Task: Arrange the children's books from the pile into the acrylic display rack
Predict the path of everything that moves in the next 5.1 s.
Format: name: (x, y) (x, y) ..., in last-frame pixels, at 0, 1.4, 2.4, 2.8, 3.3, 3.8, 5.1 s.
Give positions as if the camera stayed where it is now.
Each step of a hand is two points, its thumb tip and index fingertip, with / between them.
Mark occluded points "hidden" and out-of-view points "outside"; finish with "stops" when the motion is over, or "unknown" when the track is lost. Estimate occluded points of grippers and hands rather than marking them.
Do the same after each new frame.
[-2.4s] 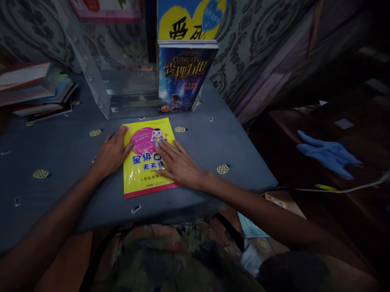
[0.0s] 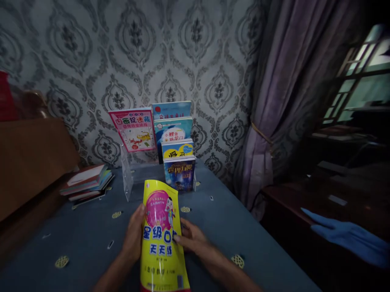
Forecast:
yellow children's workbook: (161, 233) (132, 146) (132, 120) (135, 120) (134, 119) (134, 118) (138, 117)
right hand: (173, 238)/(168, 221) (151, 146)/(147, 144) (147, 119)/(143, 113) (151, 121)/(147, 117) (153, 114)/(151, 111) unknown

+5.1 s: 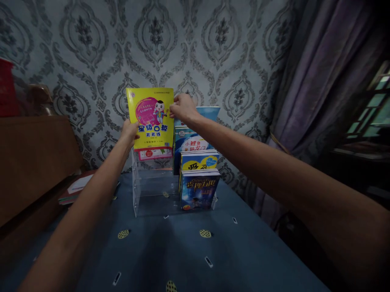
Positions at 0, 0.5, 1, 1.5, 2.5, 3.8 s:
yellow children's workbook: (152, 120) (151, 127) (151, 132) stops
reddish-brown and white book: (79, 185) (79, 185) (79, 185) (79, 185) hidden (88, 188)
left hand: (142, 120)/(138, 120) (138, 125)/(144, 131) (144, 138)/(143, 135) (141, 137)/(142, 134) (173, 98)/(165, 101) (110, 160)/(105, 156)
right hand: (166, 102)/(167, 100) (170, 117)/(169, 103) (175, 133)/(170, 117) (177, 178)/(167, 171) (187, 224)/(180, 224) (188, 228)/(180, 227)

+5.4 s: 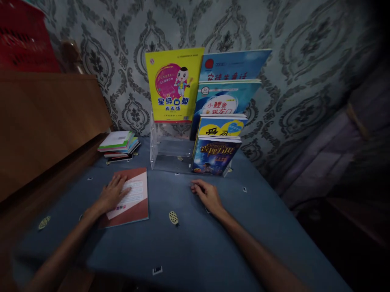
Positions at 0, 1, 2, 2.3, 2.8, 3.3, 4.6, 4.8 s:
reddish-brown and white book: (128, 195) (184, 211) (186, 209) (186, 209) (186, 208) (188, 208) stops
left hand: (129, 186)/(126, 175) (176, 204)/(174, 189) (176, 187)/(178, 178) (176, 187)/(178, 179) (176, 187)/(178, 178) (187, 191)/(190, 181) (193, 190)/(186, 175) (193, 190)/(183, 175)
right hand: (195, 186)/(189, 183) (199, 186)/(192, 182) (181, 188)/(175, 177) (191, 189)/(187, 179) (201, 188)/(195, 181) (205, 186)/(200, 175) (203, 187)/(197, 180) (201, 188)/(196, 183)

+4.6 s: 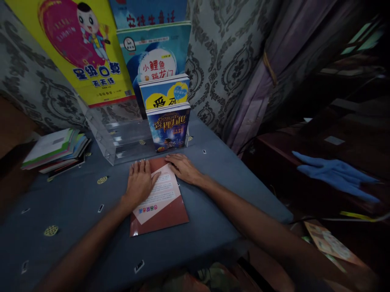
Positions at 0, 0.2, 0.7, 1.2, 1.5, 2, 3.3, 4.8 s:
left hand: (159, 172)/(150, 159) (159, 172)/(147, 160) (159, 172)/(147, 161) (160, 171)/(153, 159) (165, 170)/(160, 158) (173, 170)/(170, 157) (175, 178)/(175, 163) (175, 190)/(178, 170)
right hand: (169, 165)/(162, 160) (167, 166)/(162, 163) (167, 167)/(162, 162) (167, 168)/(162, 162) (167, 168)/(161, 163) (174, 160)/(167, 149) (178, 172)/(168, 171) (180, 235)/(171, 194)

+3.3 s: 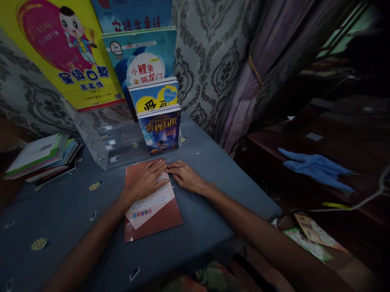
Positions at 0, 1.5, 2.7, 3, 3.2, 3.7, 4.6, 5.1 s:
left hand: (169, 180)/(169, 164) (169, 192)/(171, 172) (174, 211)/(176, 184) (176, 229)/(178, 195) (177, 240)/(180, 203) (180, 256)/(181, 215) (162, 265)/(163, 230) (140, 269)/(141, 237)
right hand: (172, 174)/(162, 173) (175, 238)/(165, 196) (177, 223)/(172, 188) (177, 223)/(174, 188) (177, 223)/(173, 188) (176, 224)/(167, 198) (182, 224)/(169, 214) (176, 232)/(163, 219)

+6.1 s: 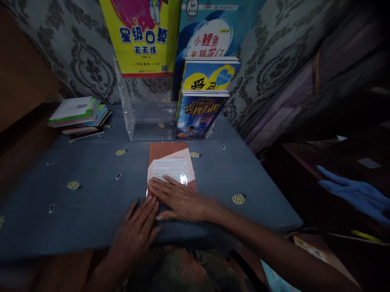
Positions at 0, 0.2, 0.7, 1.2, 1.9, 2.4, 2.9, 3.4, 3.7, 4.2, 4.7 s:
reddish-brown and white book: (171, 169) (171, 168) (172, 170) (172, 170) (177, 175) (175, 173) (173, 174) (173, 175) (173, 194) (173, 215) (181, 161)
left hand: (156, 223)/(160, 204) (156, 224)/(160, 207) (157, 222)/(160, 203) (156, 222)/(162, 201) (159, 225)/(164, 202) (167, 224)/(170, 197) (177, 179)/(178, 164) (167, 160)/(165, 147) (168, 176)/(168, 159) (168, 194)/(171, 173) (143, 160)/(158, 160)
right hand: (155, 222)/(145, 188) (152, 210)/(143, 184) (145, 176)/(143, 159) (151, 156)/(155, 143) (183, 163)/(187, 150) (175, 159)/(175, 148) (179, 160)/(174, 150) (186, 179)/(180, 164) (200, 233)/(189, 185) (199, 237)/(187, 218) (222, 161)/(205, 169)

